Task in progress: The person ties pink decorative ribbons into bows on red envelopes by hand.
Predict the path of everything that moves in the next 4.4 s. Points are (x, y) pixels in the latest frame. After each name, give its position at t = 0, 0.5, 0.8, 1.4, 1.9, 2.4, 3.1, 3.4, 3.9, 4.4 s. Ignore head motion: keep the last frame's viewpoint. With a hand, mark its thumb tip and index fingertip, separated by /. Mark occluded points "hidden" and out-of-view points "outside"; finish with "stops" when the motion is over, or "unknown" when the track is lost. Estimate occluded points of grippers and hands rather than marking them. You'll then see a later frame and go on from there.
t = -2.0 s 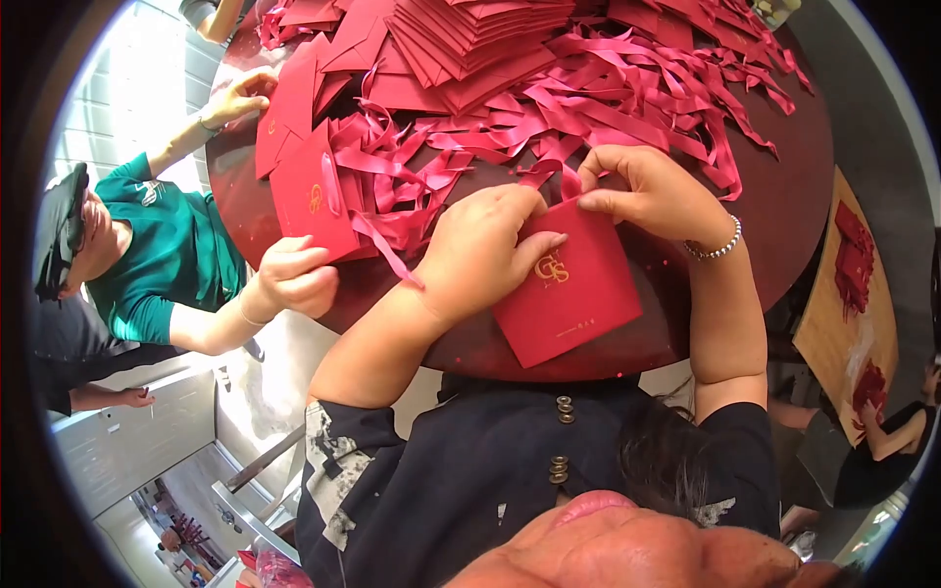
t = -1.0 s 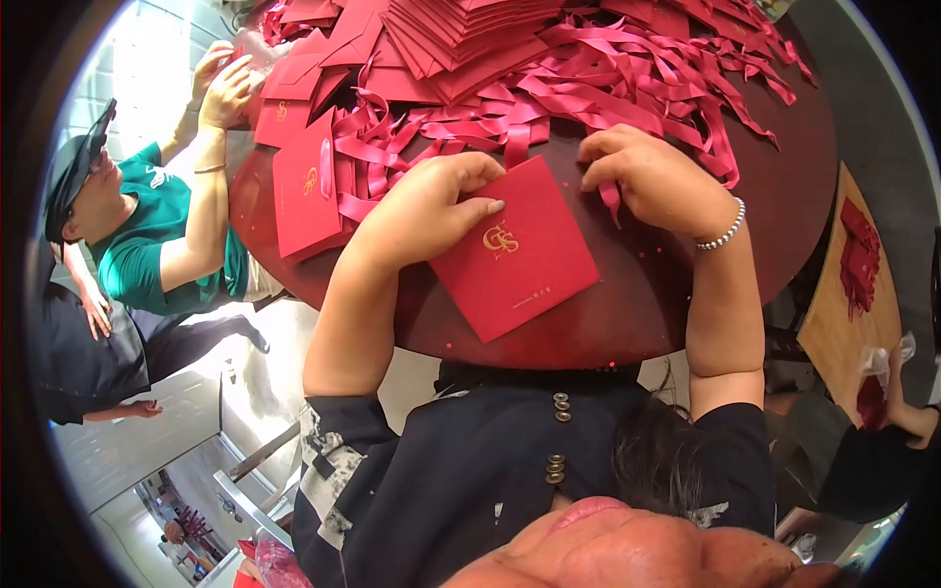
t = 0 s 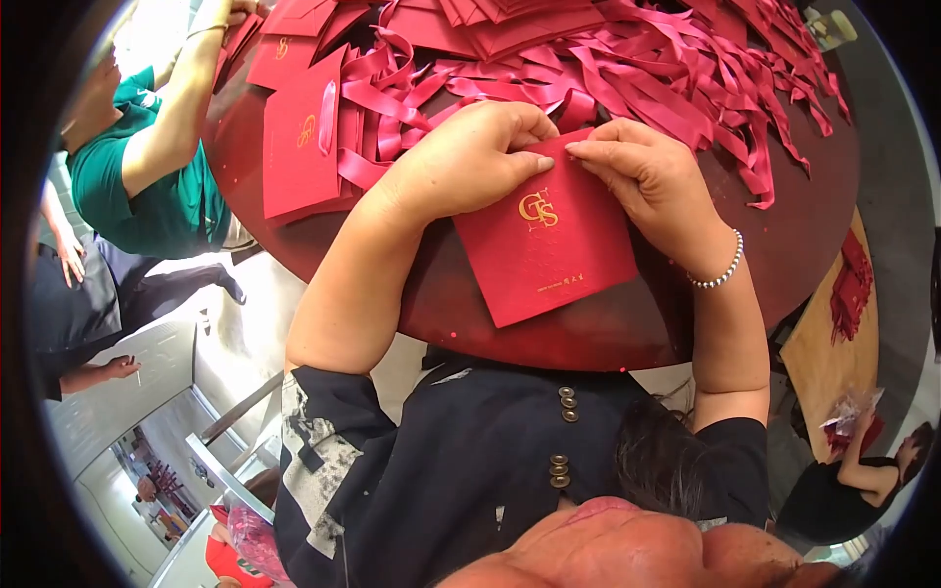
red paper gift bag with gold logo: (544, 232) (547, 236) (552, 242) (569, 247) (564, 250) (597, 295) (575, 299) (571, 263) (569, 245) (606, 229)
pink satin ribbon: (576, 112) (579, 113) (583, 117) (595, 124) (614, 126) (610, 201) (628, 204) (629, 200) (693, 158) (611, 140)
left hand: (542, 166)/(550, 149) (549, 167)/(553, 146) (551, 171)/(561, 152) (569, 182)/(581, 160) (579, 209)/(593, 182) (605, 261)/(626, 249) (587, 256)/(589, 231) (579, 204)/(573, 185) (562, 181)/(560, 160) (563, 199)/(580, 159)
right hand: (583, 166)/(575, 149) (587, 164)/(582, 151) (596, 185)/(582, 161) (603, 181)/(603, 168) (602, 192)/(619, 171) (624, 235)/(613, 228) (655, 96)/(655, 105) (663, 222)/(667, 200) (794, 161)/(779, 132) (643, 176)/(653, 170)

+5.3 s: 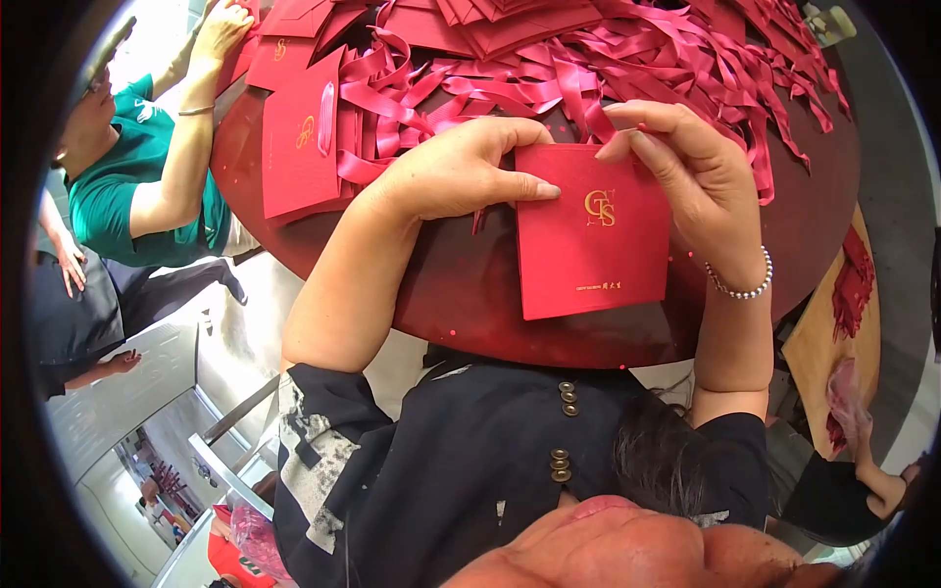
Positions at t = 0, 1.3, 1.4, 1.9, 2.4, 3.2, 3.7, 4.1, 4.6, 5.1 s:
red paper gift bag with gold logo: (593, 229) (594, 230) (591, 231) (581, 226) (606, 220) (635, 290) (608, 275) (623, 255) (626, 254) (625, 304)
pink satin ribbon: (594, 123) (635, 131) (641, 133) (641, 148) (627, 186) (653, 306) (623, 290) (610, 207) (618, 201) (625, 216)
left hand: (546, 198)/(555, 172) (549, 165)/(554, 164) (554, 166)/(560, 160) (551, 159)/(555, 145) (555, 178)/(564, 153) (596, 236)/(606, 218) (574, 225)/(583, 208) (572, 202)/(575, 183) (567, 197)/(575, 180) (581, 245)/(592, 228)
right hand: (635, 140)/(613, 119) (590, 165)/(588, 156) (591, 170)/(587, 159) (584, 178)/(572, 161) (655, 253)/(642, 169) (625, 236)/(619, 231) (611, 183)/(604, 186) (677, 87)/(665, 95) (648, 154)/(638, 152) (634, 128)/(627, 145)

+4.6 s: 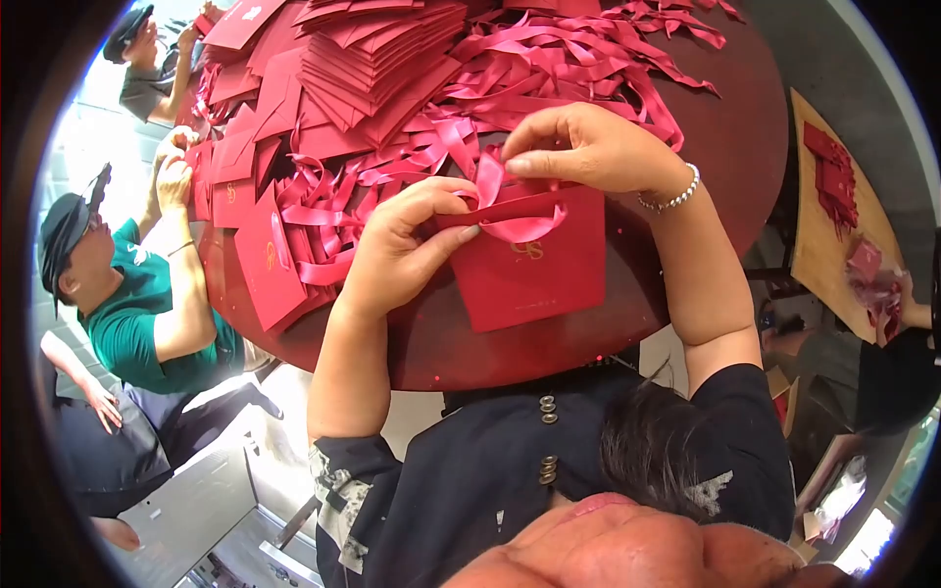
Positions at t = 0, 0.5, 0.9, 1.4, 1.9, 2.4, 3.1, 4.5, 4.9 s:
red paper gift bag with gold logo: (529, 259) (549, 300) (541, 285) (514, 240) (771, 81) (736, 77) stops
pink satin ribbon: (510, 218) (528, 227) (523, 233) (481, 173) (769, 25) (736, 36) hidden hidden (740, 52)
red paper gift bag with folded base: hidden hidden hidden hidden hidden hidden hidden outside (475, 164)
left hand: (467, 233)/(464, 217) (493, 267)/(492, 249) (487, 257)/(481, 242) (442, 205)/(431, 164) (456, 209)/(466, 182) (458, 201)/(467, 183) (456, 205)/(462, 187) (459, 205)/(464, 180) (446, 194)/(388, 131)
right hand: (512, 168)/(514, 168) (501, 151)/(507, 167) (489, 179)/(499, 177) (536, 187)/(526, 156) (806, 58)/(801, 46) (742, 74)/(740, 57) (656, 7)/(642, 8) outside (530, 102)/(516, 56)

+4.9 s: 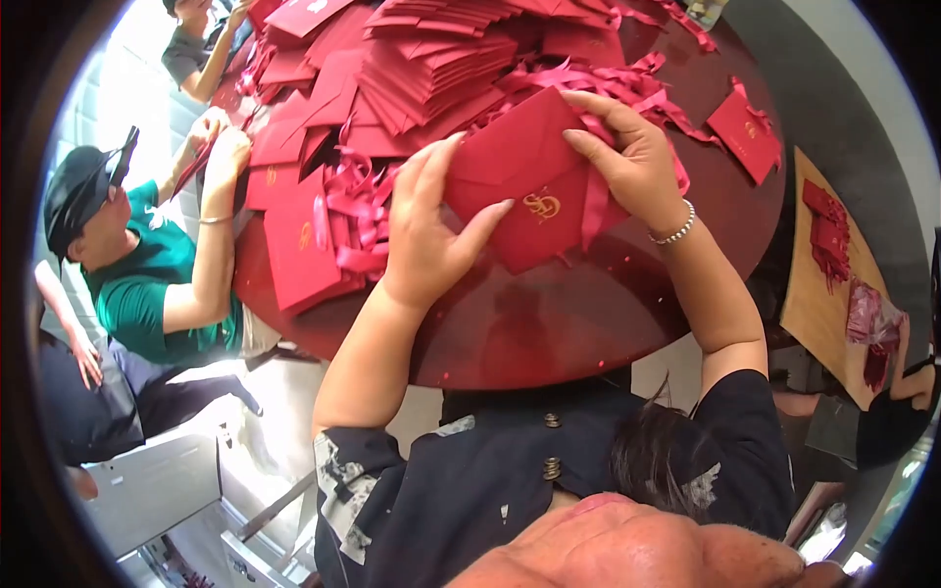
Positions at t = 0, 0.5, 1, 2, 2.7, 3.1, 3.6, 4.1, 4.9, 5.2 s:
red paper gift bag with folded base: (522, 179) (476, 136) (541, 248) (522, 300) (507, 363) (523, 289) (512, 252) (515, 269) (525, 273) (525, 275)
pink satin ribbon: hidden hidden hidden (524, 200) (465, 234) (476, 225) (613, 193) (563, 199) (542, 179) (542, 181)
left hand: (492, 202)/(455, 137) (428, 161)/(426, 154) (530, 224)/(530, 177) (519, 280)/(505, 245) (482, 398)/(474, 396) (469, 315)/(462, 298) (512, 218)/(505, 194) (506, 227)/(506, 214) (521, 240)/(509, 221) (523, 237)/(509, 217)
right hand: (573, 135)/(566, 95) (584, 157)/(571, 152) (577, 209)/(562, 200) (541, 256)/(539, 247) (561, 204)/(535, 160) (524, 203)/(506, 166) (626, 135)/(618, 119) (607, 222)/(605, 212) (546, 222)/(541, 210) (546, 218)/(544, 212)

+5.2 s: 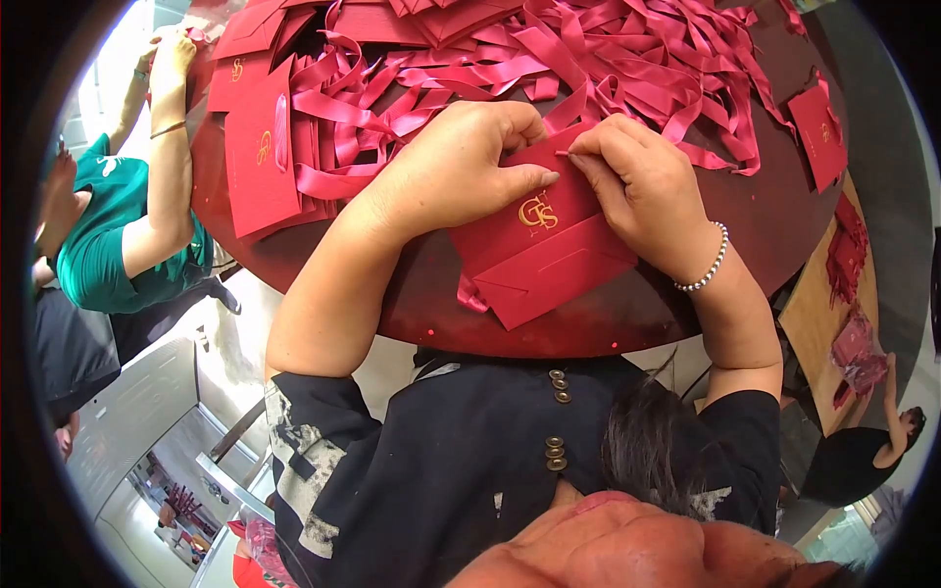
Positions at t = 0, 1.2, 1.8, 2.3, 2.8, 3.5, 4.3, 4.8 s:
red paper gift bag with folded base: (541, 228) (558, 294) (561, 289) (556, 289) (549, 284) (543, 260) (518, 274) (577, 226)
pink satin ribbon: (588, 110) (632, 263) (638, 263) (613, 269) (624, 270) (607, 214) (609, 206) (618, 210)
left hand: (548, 178)/(532, 147) (561, 251)/(562, 238) (555, 254)/(571, 238) (556, 235)/(570, 225) (559, 234)/(572, 222) (553, 208)/(561, 185) (461, 232)/(465, 191) (537, 167)/(528, 147)
right hand: (582, 160)/(582, 152) (598, 205)/(602, 193) (608, 236)/(582, 218) (600, 236)/(579, 205) (610, 234)/(589, 229) (621, 67)/(616, 66) (682, 188)/(689, 183) (612, 155)/(589, 140)

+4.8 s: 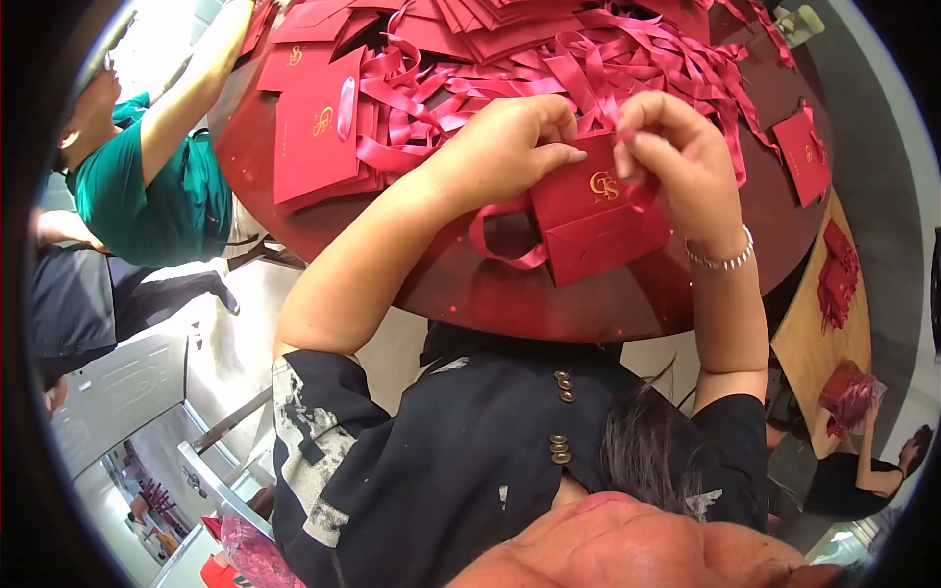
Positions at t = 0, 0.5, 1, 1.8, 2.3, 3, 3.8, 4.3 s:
red paper gift bag with folded base: (598, 210) (593, 213) (594, 208) (589, 208) (587, 209) (573, 197) (575, 197) (574, 213)
pink satin ribbon: (637, 184) (482, 227) (486, 225) (485, 224) (491, 221) (498, 239) (492, 237) (643, 164)
left hand: (569, 159)/(561, 143) (558, 169)/(570, 141) (556, 159)/(553, 161) (552, 158)/(556, 159) (555, 158)/(557, 158) (540, 158)/(538, 138) (536, 156)/(535, 143) (538, 155)/(539, 147)
right hand: (632, 141)/(615, 129) (601, 160)/(598, 146) (599, 145)/(595, 134) (596, 161)/(597, 155) (589, 159)/(591, 152) (575, 154)/(573, 142) (574, 166)/(573, 156) (563, 181)/(564, 170)

